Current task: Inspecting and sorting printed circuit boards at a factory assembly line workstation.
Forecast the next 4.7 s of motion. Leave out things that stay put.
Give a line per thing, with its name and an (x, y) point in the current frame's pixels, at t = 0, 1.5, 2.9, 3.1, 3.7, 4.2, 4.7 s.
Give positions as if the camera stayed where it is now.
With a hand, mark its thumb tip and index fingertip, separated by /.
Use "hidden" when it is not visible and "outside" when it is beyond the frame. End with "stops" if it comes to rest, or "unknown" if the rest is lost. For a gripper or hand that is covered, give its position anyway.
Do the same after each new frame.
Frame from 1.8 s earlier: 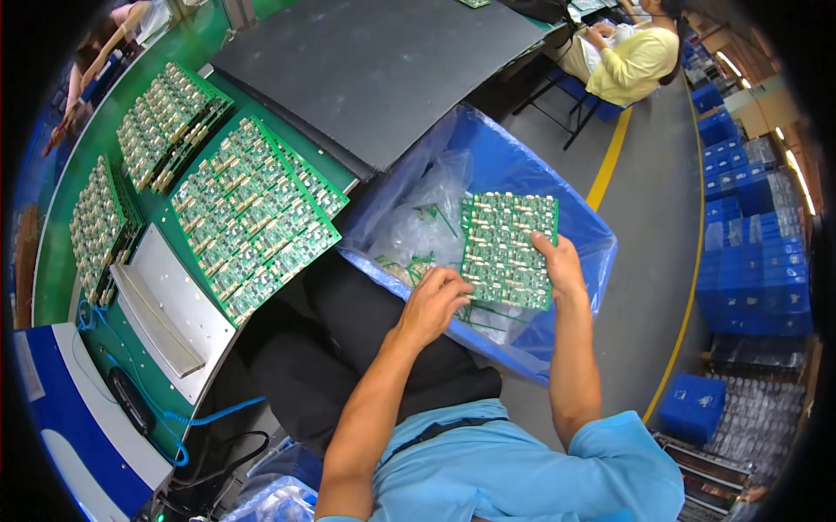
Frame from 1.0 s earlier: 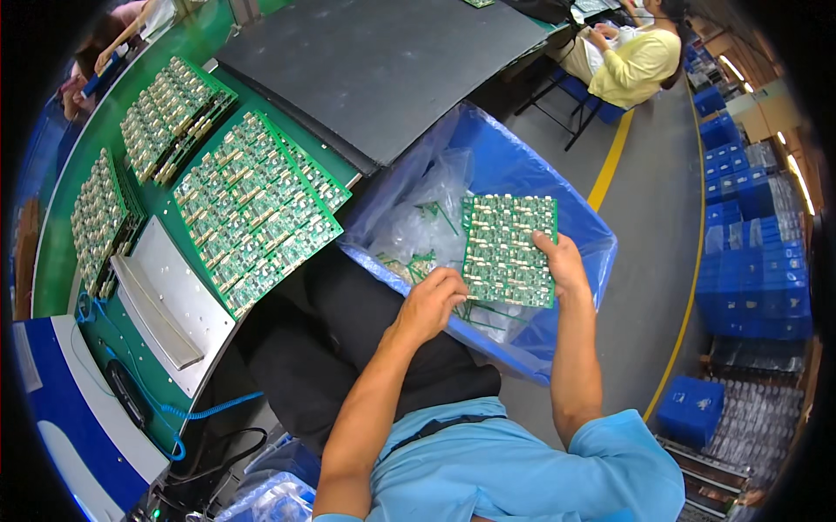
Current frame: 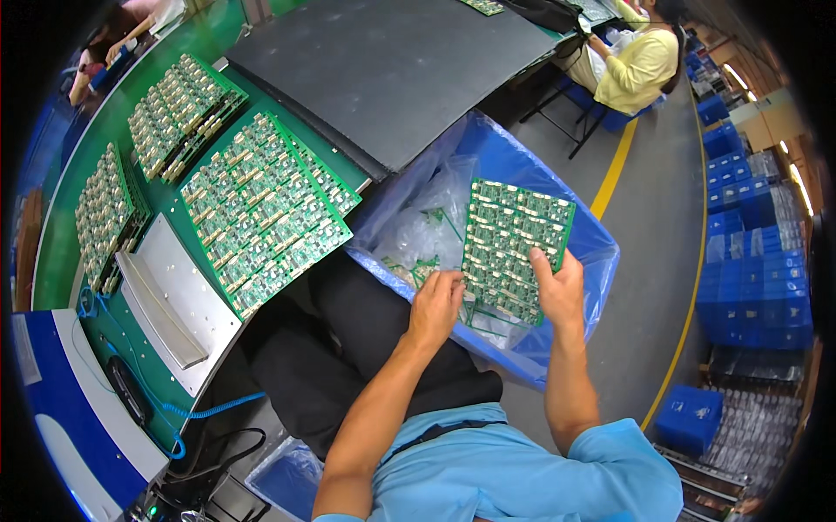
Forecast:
green circuit board panel: (515, 251) (512, 263) (494, 269) (484, 273) (507, 268) stops
left hand: (460, 286)/(457, 274) (472, 303)/(471, 296) (463, 320)/(466, 315) (454, 321)/(457, 318) (468, 313)/(472, 303) (472, 315)/(473, 307) (441, 285)/(442, 279)
right hand: (536, 250)/(531, 241) (532, 253)/(525, 244) (504, 263)/(496, 259) (498, 264)/(493, 263) (529, 254)/(519, 249) (528, 256)/(517, 251) unknown

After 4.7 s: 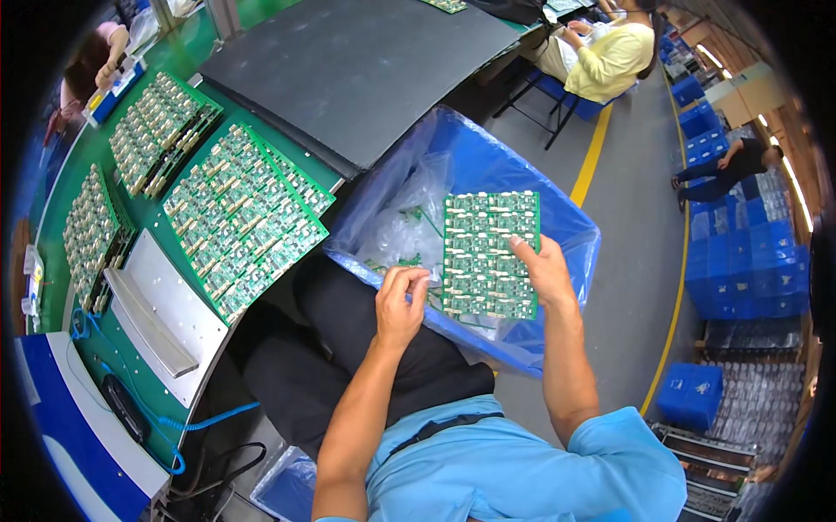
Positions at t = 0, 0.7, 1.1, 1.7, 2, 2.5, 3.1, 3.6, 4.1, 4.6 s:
green circuit board panel: (489, 257) (487, 253) (490, 249) (473, 261) (485, 254) (489, 263) (474, 265) (478, 263) (481, 267) (485, 267)
left hand: (424, 279)/(424, 274) (441, 282)/(434, 279) (437, 280)/(430, 278) (435, 272)/(429, 271) (434, 276)/(428, 274) (445, 290)/(444, 285) (444, 295)/(442, 288) (431, 286)/(426, 281) (452, 298)/(452, 292) (455, 304)/(454, 295)

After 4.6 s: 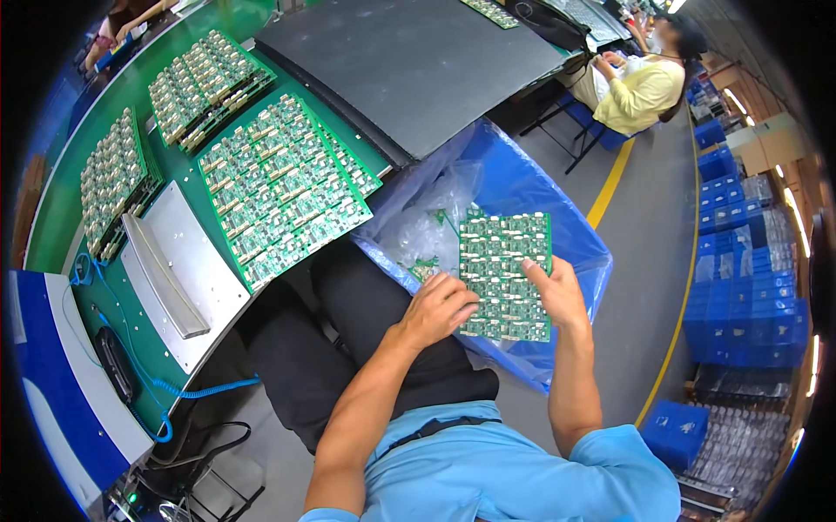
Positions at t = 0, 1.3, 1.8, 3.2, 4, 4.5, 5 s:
green circuit board panel: (504, 277) (491, 282) (494, 283) (503, 281) (498, 285) stops
left hand: (470, 309)/(472, 299) (475, 312)/(477, 309) (473, 310)/(474, 301) (454, 288)/(456, 280) (456, 294)/(456, 288) (456, 299)/(458, 296) (465, 303)/(464, 296)
right hand: (524, 263)/(516, 258) (511, 270)/(504, 268) (511, 272)/(503, 265) (524, 270)/(515, 263) (517, 274)/(508, 272) stops

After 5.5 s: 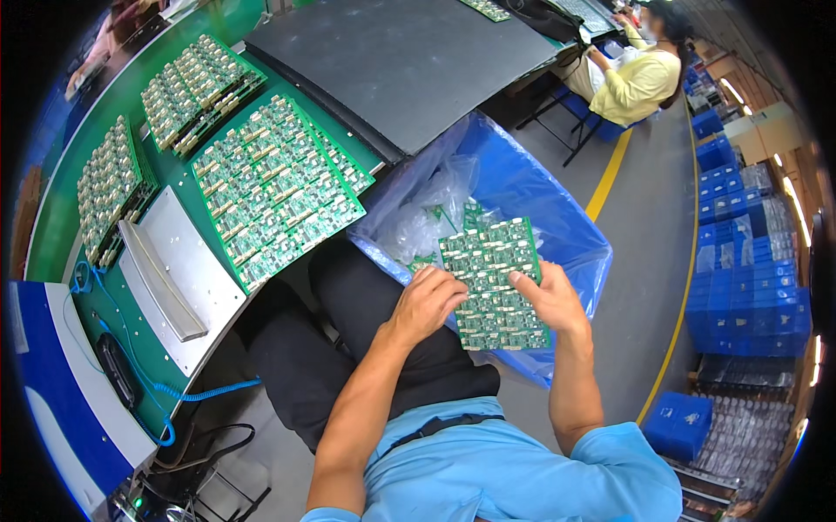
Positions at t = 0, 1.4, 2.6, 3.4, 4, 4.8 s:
green circuit board panel: (495, 284) (497, 281) (483, 286) (488, 281) (466, 265) (462, 194)
left hand: (462, 298)/(462, 290) (459, 288)/(455, 282) (459, 287)/(458, 284) (476, 294)/(478, 284) (463, 287)/(459, 281) (478, 250)/(473, 245)
right hand: (512, 274)/(504, 273) (518, 269)/(508, 267) (502, 278)/(495, 273) (509, 271)/(499, 267) (494, 266)/(494, 253) (505, 249)/(507, 225)

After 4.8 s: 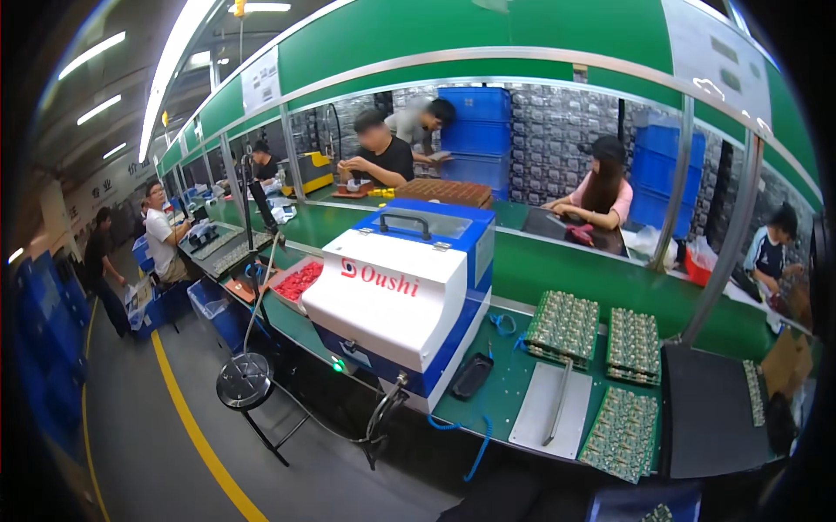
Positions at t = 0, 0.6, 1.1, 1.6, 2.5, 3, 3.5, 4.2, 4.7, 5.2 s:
green circuit board panel: (657, 514) outside outside outside outside outside stops

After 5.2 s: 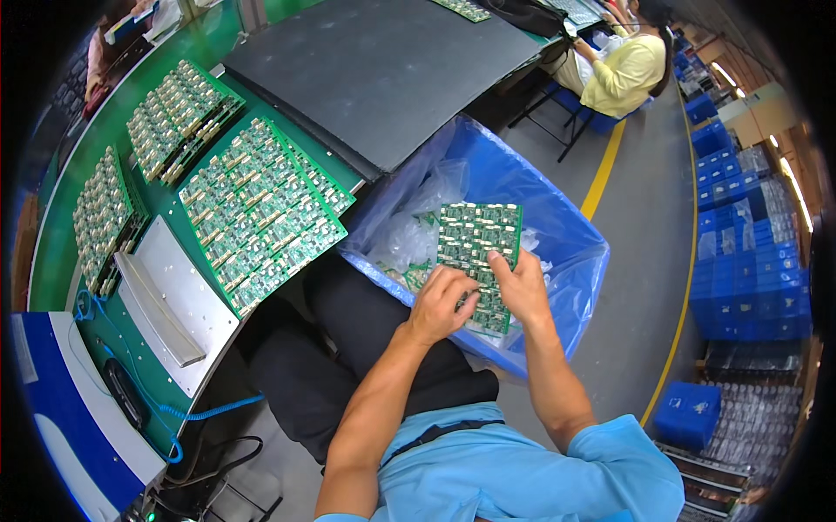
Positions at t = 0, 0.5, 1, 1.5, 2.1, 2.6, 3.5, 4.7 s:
green circuit board panel: (475, 266) (476, 268) (473, 268) (470, 267) (472, 268) (475, 270) (470, 221) (495, 238)
left hand: (472, 293)/(473, 287) (474, 296)/(477, 290) (470, 292)/(472, 287) (474, 295)/(477, 288) (487, 303)/(492, 294) (488, 297)/(488, 289) (494, 279)/(495, 279) (456, 260)/(452, 261)
right hand: (493, 253)/(488, 250) (492, 254)/(487, 251) (489, 256)/(483, 253) (486, 251)/(478, 253) (506, 246)/(486, 260) (513, 251)/(490, 264) unknown

